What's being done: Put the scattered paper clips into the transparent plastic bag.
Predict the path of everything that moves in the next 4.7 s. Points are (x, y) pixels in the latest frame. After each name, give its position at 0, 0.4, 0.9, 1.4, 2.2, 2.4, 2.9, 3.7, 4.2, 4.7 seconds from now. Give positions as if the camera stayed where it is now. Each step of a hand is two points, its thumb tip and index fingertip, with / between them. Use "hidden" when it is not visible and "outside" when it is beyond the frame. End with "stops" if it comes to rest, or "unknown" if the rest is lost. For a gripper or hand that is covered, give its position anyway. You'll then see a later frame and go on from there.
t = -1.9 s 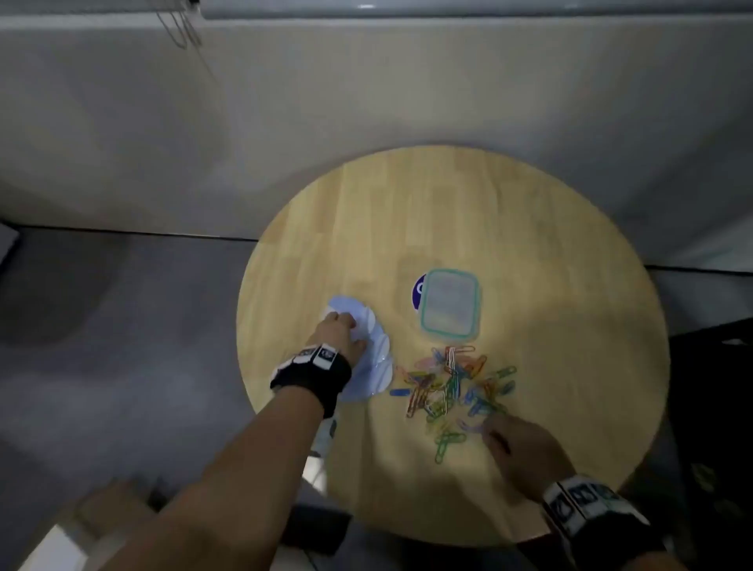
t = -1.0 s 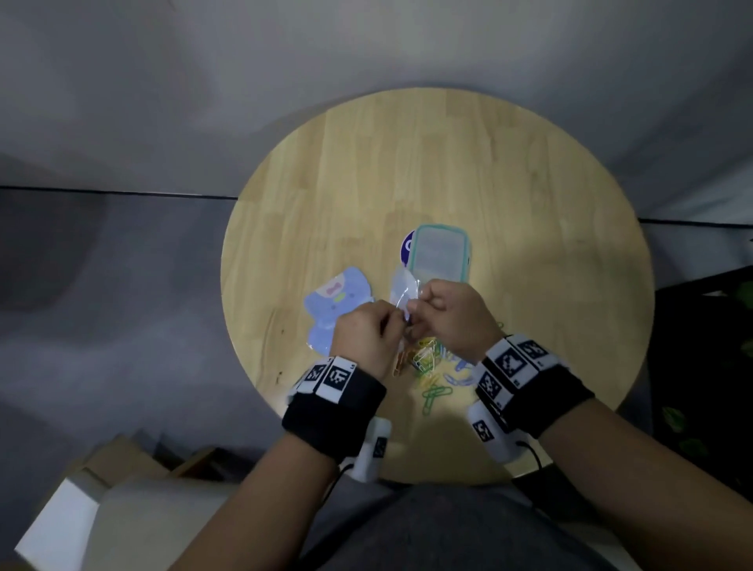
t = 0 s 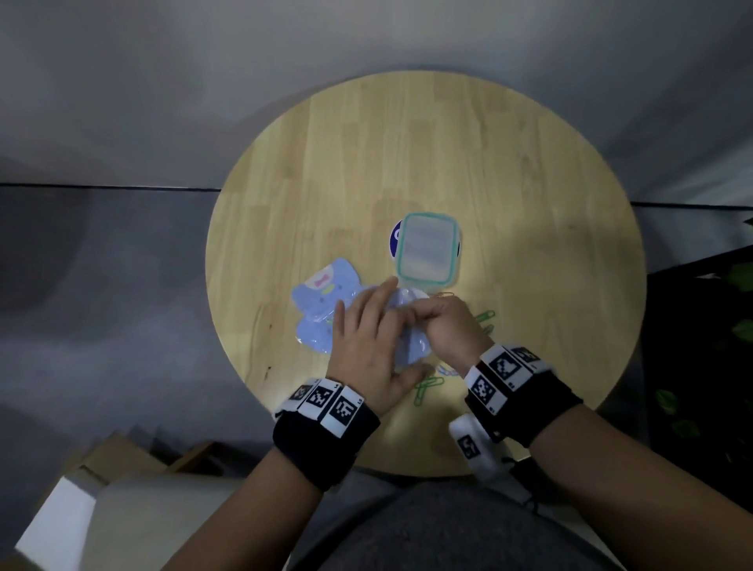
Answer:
small blue-backed transparent plastic bag: (407, 326) (397, 354) (391, 375) (427, 349) (406, 345) (382, 359) (379, 369) (421, 362) (426, 349) (372, 354)
left hand: (429, 361)/(409, 319) (411, 381)/(386, 323) (417, 401)/(383, 343) (455, 375)/(415, 310) (442, 370)/(396, 316) (418, 383)/(368, 328) (403, 400)/(367, 338) (433, 395)/(411, 330) (453, 372)/(409, 313) (401, 375)/(355, 326)
right hand: (406, 320)/(388, 320) (407, 325)/(395, 326) (463, 347)/(464, 327) (454, 327)/(463, 320) (488, 379)/(504, 361) (480, 354)/(486, 345) (447, 359)/(450, 332) (460, 354)/(459, 347) (430, 334)/(416, 324) (429, 393)/(464, 345)

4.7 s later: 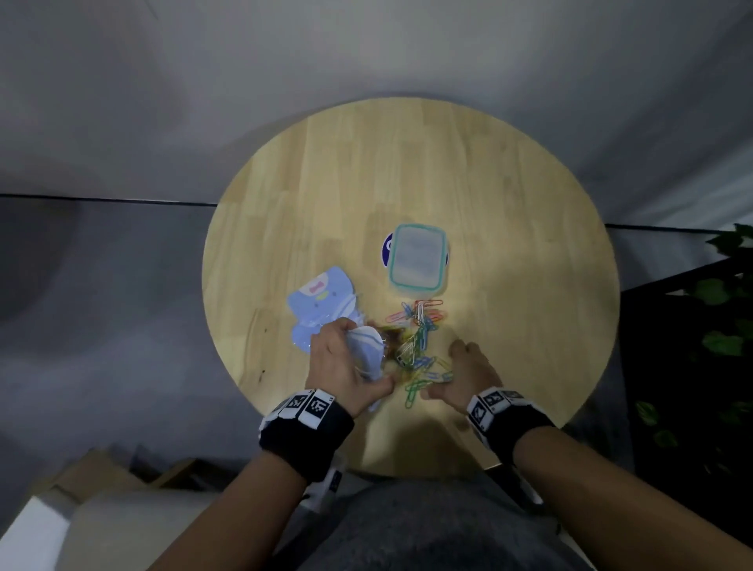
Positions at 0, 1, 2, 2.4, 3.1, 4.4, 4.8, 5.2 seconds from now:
small blue-backed transparent plastic bag: (366, 354) (361, 366) (410, 358) (373, 353) (347, 360) (403, 334) (393, 344) (370, 366)
left hand: (394, 373)/(350, 328) (384, 391)/(346, 340) (433, 382)/(399, 322) (397, 381)/(359, 329) (366, 391)/(337, 336) (428, 362)/(391, 308) (418, 372)/(382, 315) (396, 395)/(359, 339)
right hand: (420, 396)/(452, 350) (420, 378)/(420, 356) (407, 338)/(413, 342) (437, 391)/(435, 354) (424, 367)/(423, 354) (401, 309)/(412, 307) (402, 327)/(401, 332) (440, 338)/(406, 308)

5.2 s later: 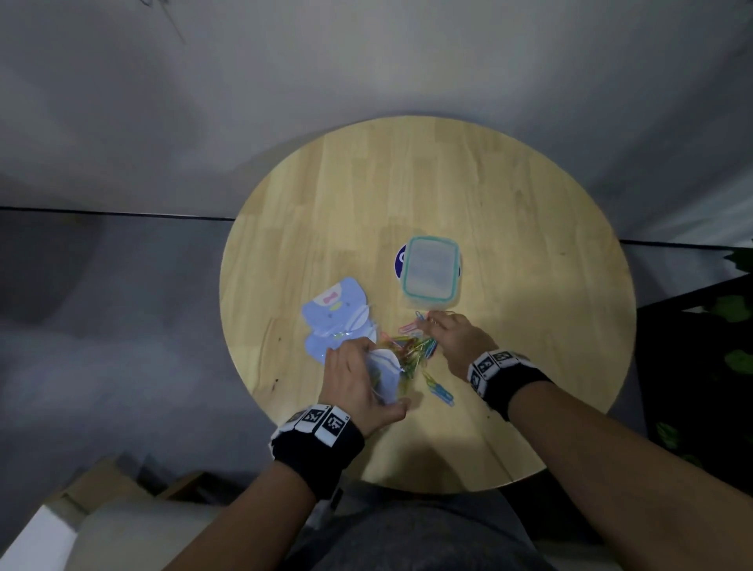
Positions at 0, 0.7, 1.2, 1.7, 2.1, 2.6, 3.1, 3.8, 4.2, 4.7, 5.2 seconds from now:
small blue-backed transparent plastic bag: (384, 374) (393, 370) (398, 361) (417, 363) (416, 352) (416, 345) (394, 349) (371, 371) (383, 367) (408, 352) (407, 349)
bunch of colored paper clips: hidden (442, 338) (427, 349) (420, 342) hidden hidden hidden hidden hidden hidden hidden
bunch of pink and white paper clips: hidden hidden hidden hidden hidden hidden hidden hidden (440, 363) (412, 326) (407, 345)
left hand: (410, 404)/(373, 348) (416, 398)/(382, 344) (422, 393)/(388, 337) (437, 396)/(406, 335) (439, 377)/(406, 323) (441, 366)/(408, 316) (421, 375)/(380, 325) (388, 399)/(360, 348) (399, 399)/(371, 343) (431, 377)/(400, 322) (431, 371)/(399, 316)
right hand: (454, 349)/(419, 319) (448, 345)/(451, 347) (438, 351)/(440, 367) (432, 342)/(440, 352) (429, 346)/(421, 338) (433, 335)/(410, 334) (465, 334)/(453, 328) (438, 383)/(439, 367) (450, 372)/(448, 368) (412, 338)/(415, 329) (420, 329)/(413, 321)

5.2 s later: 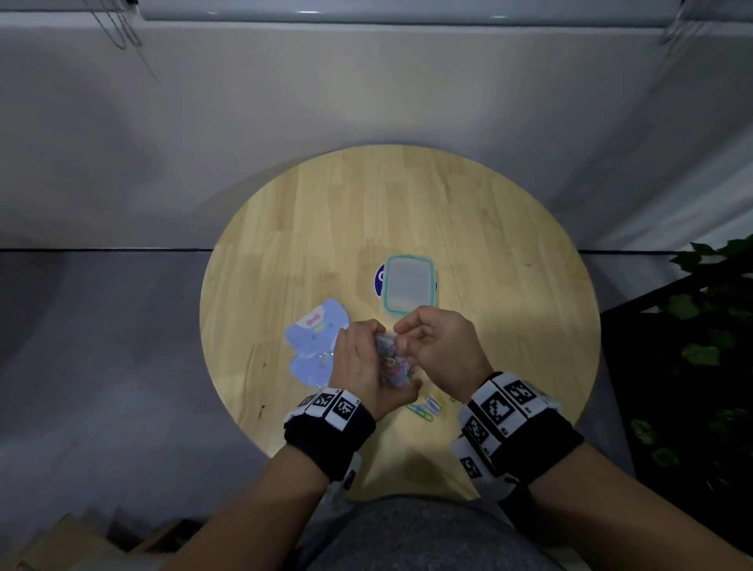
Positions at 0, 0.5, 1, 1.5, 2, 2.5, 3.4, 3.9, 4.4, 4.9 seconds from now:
small blue-backed transparent plastic bag: (393, 361) (374, 362) (361, 383) (363, 385) (390, 372) (392, 362) (360, 380) (361, 387) (377, 378) (397, 361)
bunch of pink and white paper clips: (393, 358) (374, 366) (360, 386) (362, 388) hidden hidden hidden hidden hidden hidden
tangled bunch of colored paper clips: hidden hidden hidden hidden hidden hidden (399, 371) (399, 375) (427, 360) (413, 324)
left hand: (418, 381)/(383, 331) (403, 382)/(358, 336) (381, 407)/(351, 357) (377, 412)/(350, 359) (410, 398)/(376, 346) (417, 387)/(378, 335) (381, 405)/(344, 354) (384, 411)/(345, 362) (394, 403)/(362, 353) (427, 383)/(386, 335)
right hand: (404, 342)/(397, 334) (451, 395)/(470, 383) (425, 404)/(423, 393) (427, 408)/(423, 394) (411, 369)/(404, 360) (420, 334)/(421, 321) (416, 394)/(400, 351) (421, 402)/(412, 383) (435, 356)/(422, 350) (419, 322)/(413, 314)

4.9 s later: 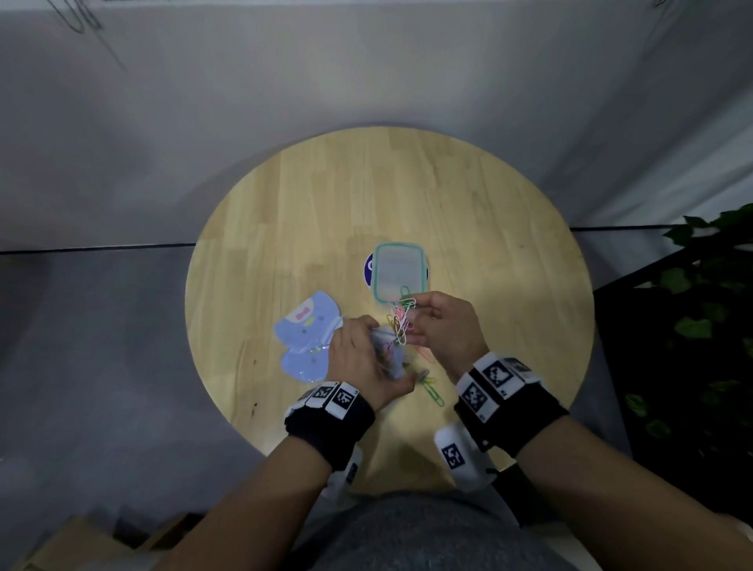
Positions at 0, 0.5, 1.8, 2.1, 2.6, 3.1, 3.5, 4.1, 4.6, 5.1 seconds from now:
small blue-backed transparent plastic bag: (388, 353) (390, 330) (384, 323) (391, 321) (391, 326) (389, 322) (374, 319) (352, 352) (349, 360) (361, 366)
tangled bunch of colored paper clips: (402, 316) (387, 330) (378, 333) (383, 335) (390, 339) (382, 333) (372, 326) (348, 360) (347, 367) (359, 374)
left hand: (420, 374)/(376, 327) (410, 337)/(383, 300) (409, 356)/(366, 292) (410, 354)/(371, 291) (416, 361)/(380, 297) (412, 352)/(375, 297) (397, 345)/(367, 293) (373, 382)/(336, 336) (371, 389)/(336, 344) (379, 396)/(344, 360)
right hand: (409, 313)/(403, 305) (397, 331)/(386, 333) (391, 325)/(383, 336) (399, 351)/(386, 334) (397, 357)/(382, 341) (404, 347)/(386, 345) (391, 324)/(383, 320) (426, 396)/(416, 355) (435, 366)/(413, 339) (436, 384)/(426, 366)

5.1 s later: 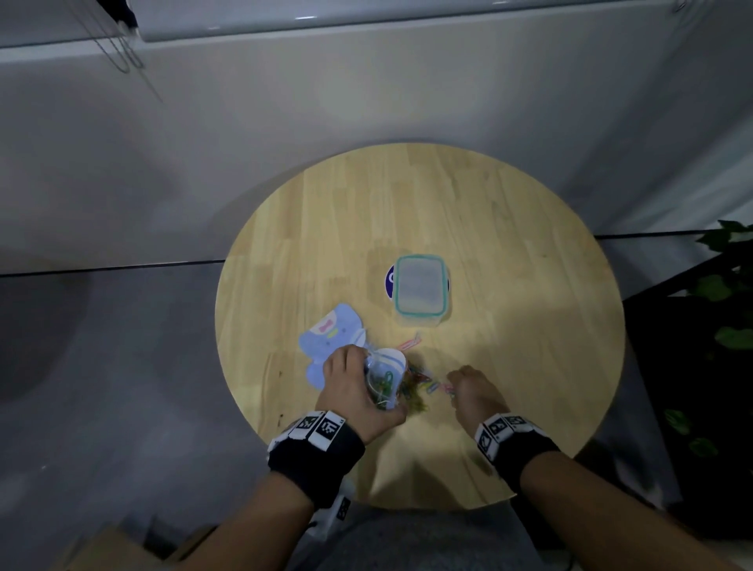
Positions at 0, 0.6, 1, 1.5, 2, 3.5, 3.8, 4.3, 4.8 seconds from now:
small blue-backed transparent plastic bag: (385, 377) (388, 371) (403, 348) (397, 349) (367, 360) (402, 357) (405, 360) (408, 363) (394, 361)
small bunch of pink paper clips: (447, 387) (448, 370) (408, 327) hidden hidden hidden hidden hidden hidden
small bunch of mixed-color paper clips: hidden hidden hidden hidden (415, 377) (422, 356) (408, 341) hidden hidden
left hand: (403, 407)/(368, 371) (410, 402)/(370, 361) (428, 373)/(386, 333) (424, 366)/(389, 333) (391, 385)/(347, 353) (418, 384)/(382, 339) (426, 390)/(388, 342) (426, 386)/(390, 344) (417, 378)/(382, 345)
right hand: (461, 397)/(450, 378) (446, 368)/(445, 366) (401, 336)/(409, 331) (403, 347)/(397, 356) (459, 367)/(455, 355) (430, 356)/(429, 355) (415, 342)/(417, 343) (409, 346)/(419, 357) (398, 356)/(392, 361)

